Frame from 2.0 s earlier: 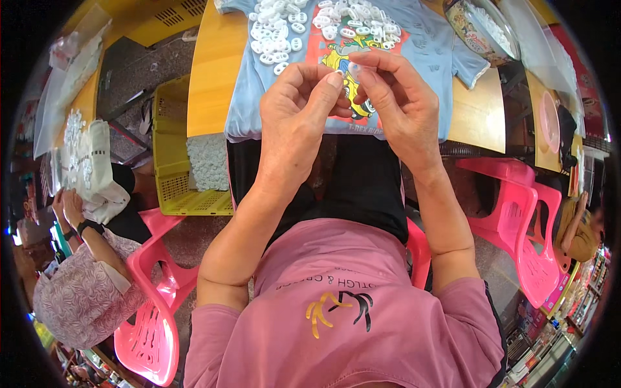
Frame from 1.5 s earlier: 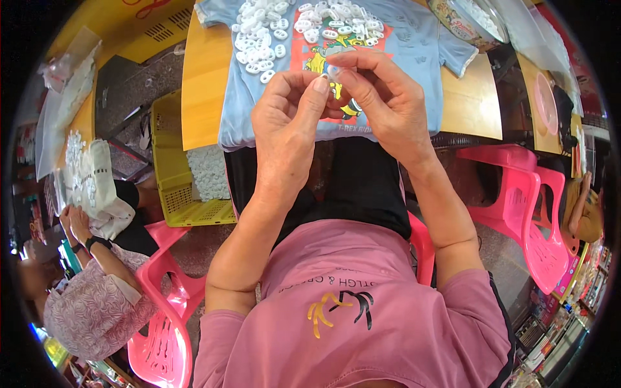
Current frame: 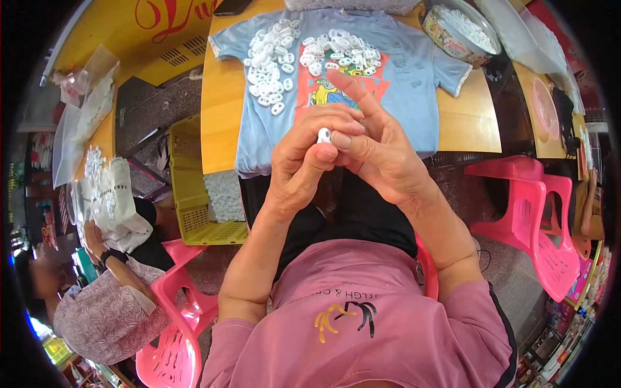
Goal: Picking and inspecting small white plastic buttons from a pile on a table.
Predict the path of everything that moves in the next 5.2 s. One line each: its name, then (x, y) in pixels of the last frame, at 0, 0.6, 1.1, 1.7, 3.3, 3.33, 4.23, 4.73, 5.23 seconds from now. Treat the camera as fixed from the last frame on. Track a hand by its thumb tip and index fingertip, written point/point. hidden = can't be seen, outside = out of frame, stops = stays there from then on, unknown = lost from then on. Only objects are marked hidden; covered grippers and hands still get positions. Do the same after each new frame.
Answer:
white oval plastic button: (324, 136) (202, 161) hidden hidden hidden hidden hidden hidden hidden
white oval plastic button: hidden hidden hidden (328, 67) hidden hidden (335, 93) stops
left hand: (330, 148)/(353, 130) (216, 166)/(216, 142) (213, 187)/(203, 168) (287, 119)/(288, 109) (357, 115)/(361, 103) (358, 117)/(364, 107) (383, 136)/(383, 128) (390, 122)/(387, 117) (387, 126)/(384, 120)
right hand: (340, 134)/(334, 77) (352, 89)/(344, 78) (314, 57)/(313, 49) (335, 63)/(333, 60) (372, 114)/(364, 109) (375, 114)/(364, 112) (404, 128)/(395, 124) (405, 125)/(401, 124) (412, 71)/(416, 68)

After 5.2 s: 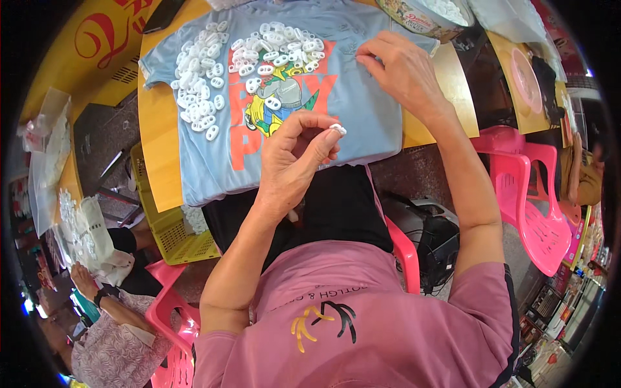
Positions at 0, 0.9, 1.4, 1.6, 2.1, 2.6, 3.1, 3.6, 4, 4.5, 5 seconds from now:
white oval plastic button: (338, 129) (329, 113) (333, 117) (333, 116) (334, 115) (331, 113) (335, 108) (340, 145) (299, 156) (302, 177) (262, 145)
left hand: (335, 133)/(333, 125) (325, 117)/(326, 113) (329, 119)/(330, 115) (331, 120)/(329, 115) (332, 119)/(330, 115) (329, 116)/(328, 115) (335, 113)/(333, 111) (339, 152)/(335, 144) (292, 162)/(296, 156) (303, 190)/(297, 175) (261, 152)/(261, 144)
right hand: (365, 57)/(371, 52) (346, 106)/(337, 99) (347, 106)/(337, 105) (347, 106)/(337, 106) (348, 106)/(340, 105) (342, 110)/(337, 108) (351, 104)/(353, 98) (351, 146)/(358, 141) (316, 159)/(320, 152) (315, 183)/(321, 178) (285, 114)/(288, 106)

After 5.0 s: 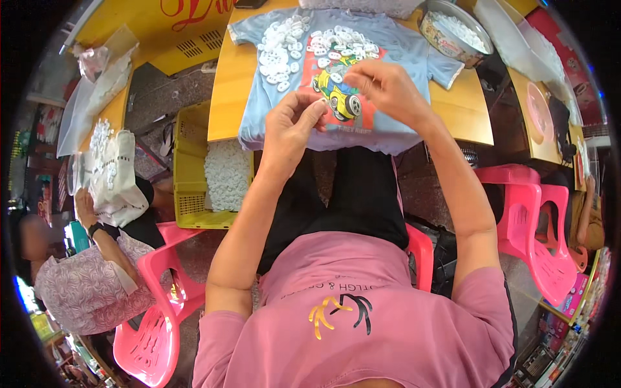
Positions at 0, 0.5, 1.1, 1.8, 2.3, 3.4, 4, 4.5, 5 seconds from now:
white oval plastic button: (324, 101) (321, 102) (318, 100) (312, 85) (334, 70) (341, 85) stops
white oval plastic button: hidden hidden (323, 37) (330, 55) (350, 62) (350, 78) (357, 79) (352, 76) (347, 78)
left hand: (324, 104)/(323, 102) (318, 104)/(319, 104) (315, 102)/(318, 102) (305, 86)/(309, 86) (331, 71)/(333, 71) (338, 90)/(338, 82) (339, 81)/(339, 83) stops
right hand: (347, 83)/(349, 81) (317, 47)/(315, 43) (327, 38)/(325, 33) (336, 55)/(335, 52) (362, 61)/(354, 58) (358, 78)/(349, 69) (367, 76)/(356, 67) (362, 76)/(354, 67) (354, 81)/(347, 73)

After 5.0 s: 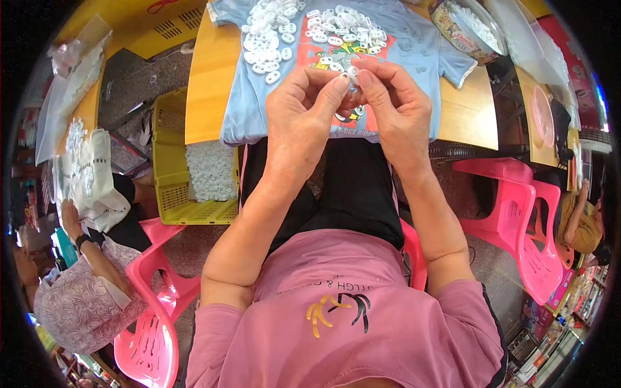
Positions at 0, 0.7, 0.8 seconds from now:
white oval plastic button: (345, 76) (320, 93) (317, 96)
left hand: (344, 78)/(344, 81) (314, 90)/(345, 79) (312, 93)/(346, 82)
right hand: (363, 78)/(353, 66) (341, 90)/(339, 51) (337, 93)/(336, 52)

